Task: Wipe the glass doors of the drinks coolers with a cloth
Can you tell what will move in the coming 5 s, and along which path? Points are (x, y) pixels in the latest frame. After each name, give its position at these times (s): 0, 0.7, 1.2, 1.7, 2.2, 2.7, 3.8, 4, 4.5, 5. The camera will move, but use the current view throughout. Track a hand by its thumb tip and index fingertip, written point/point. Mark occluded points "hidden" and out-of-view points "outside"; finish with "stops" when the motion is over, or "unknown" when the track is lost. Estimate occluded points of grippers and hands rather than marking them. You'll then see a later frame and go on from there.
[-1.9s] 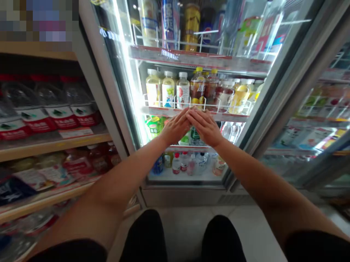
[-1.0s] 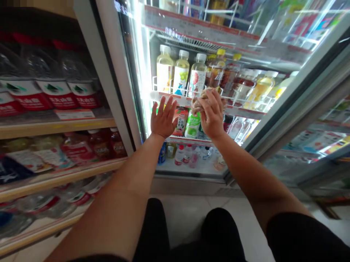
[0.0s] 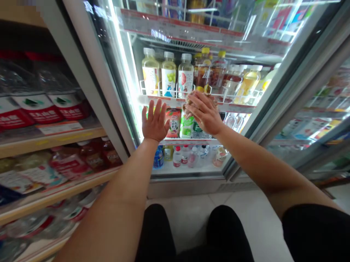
crumpled beige cloth: (195, 104) (226, 104) (233, 113) (246, 93) (212, 65) (181, 59) (225, 79) (221, 101) (242, 108) (264, 77)
right hand: (193, 108)/(185, 101) (224, 110)/(219, 101) (233, 114)/(228, 106) (243, 96)/(243, 83) (211, 74)/(206, 63) (181, 69)/(172, 56) (219, 88)/(212, 75) (222, 104)/(213, 94) (242, 109)/(235, 99) (262, 80)/(264, 67)

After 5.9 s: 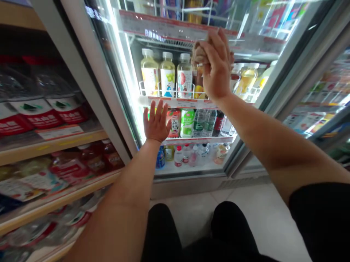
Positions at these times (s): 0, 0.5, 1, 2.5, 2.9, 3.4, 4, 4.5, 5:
crumpled beige cloth: (205, 53) (184, 34) (180, 61) (239, 102) (255, 93) (248, 58) (212, 42) outside outside
right hand: (206, 60)/(198, 47) (187, 43)/(177, 24) (180, 62)/(168, 52) (238, 108)/(231, 99) (252, 102)/(252, 89) (247, 65)/(255, 40) (214, 48)/(212, 20) (189, 10)/outside outside

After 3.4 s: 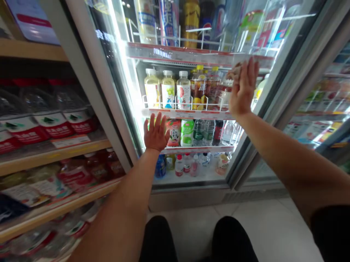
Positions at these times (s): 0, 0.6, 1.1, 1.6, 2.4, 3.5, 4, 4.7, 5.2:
crumpled beige cloth: (238, 74) (203, 63) (178, 30) (164, 22) (198, 75) (234, 127) (215, 138) (191, 118) (185, 107)
right hand: (238, 80)/(243, 59) (205, 68)/(201, 46) (181, 40)/(175, 18) (169, 31)/(159, 3) (199, 84)/(191, 72) (235, 132)/(235, 120) (220, 141)/(211, 133) (197, 125)/(186, 116) (188, 116)/(178, 105)

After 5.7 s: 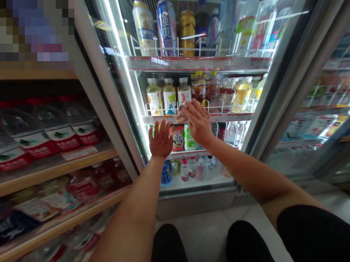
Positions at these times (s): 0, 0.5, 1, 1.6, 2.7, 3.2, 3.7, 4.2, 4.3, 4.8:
crumpled beige cloth: (186, 114) (185, 128) (204, 143) (220, 140) (243, 113) (207, 115) (178, 116) (166, 127) (164, 135) (159, 122)
left hand: (171, 136)/(169, 122) (171, 136)/(169, 122) (171, 136)/(168, 122) (171, 135)/(168, 122) (171, 136)/(169, 123) (171, 136)/(168, 122) (171, 135)/(169, 123) (172, 139)/(168, 124) (172, 138)/(167, 123) (157, 125)/(153, 109)
right hand: (190, 121)/(180, 110) (190, 133)/(180, 126) (209, 145)/(199, 139) (224, 143)/(214, 137) (244, 118)/(244, 106) (212, 117)/(204, 105) (183, 120)/(169, 111) (172, 137)/(162, 123) (173, 142)/(162, 128) (215, 112)/(215, 96)

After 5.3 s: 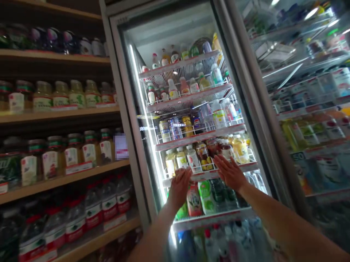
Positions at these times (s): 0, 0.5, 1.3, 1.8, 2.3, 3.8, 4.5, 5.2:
crumpled beige cloth: (181, 175) (181, 163) (183, 179) (181, 173) (166, 146) (204, 159) (190, 172) (175, 174)
left hand: (186, 181)/(193, 171) (182, 171)/(189, 159) (182, 185)/(189, 176) (181, 180)/(191, 173) (173, 155)/(171, 145) (203, 163)/(211, 159) (189, 178)/(197, 170) (177, 184)/(183, 174)
right hand: (219, 169)/(214, 160) (220, 169)/(214, 160) (221, 169)/(215, 159) (221, 169)/(216, 159) (221, 169)/(215, 158) (230, 161)/(232, 148) stops

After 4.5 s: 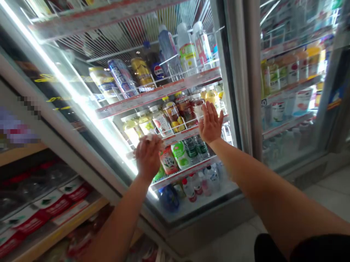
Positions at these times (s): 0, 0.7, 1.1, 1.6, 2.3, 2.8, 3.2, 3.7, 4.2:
crumpled beige cloth: (151, 141) (131, 147) (139, 160) (132, 166) (165, 173) (167, 161) (176, 162) (173, 150) (165, 135)
left hand: (153, 148)/(160, 137) (139, 158)/(141, 146) (145, 168)/(154, 160) (140, 174)/(141, 163) (165, 179)/(170, 168) (170, 171)/(175, 159) (177, 169)/(185, 158) (178, 156)/(184, 145) (171, 144)/(174, 131)

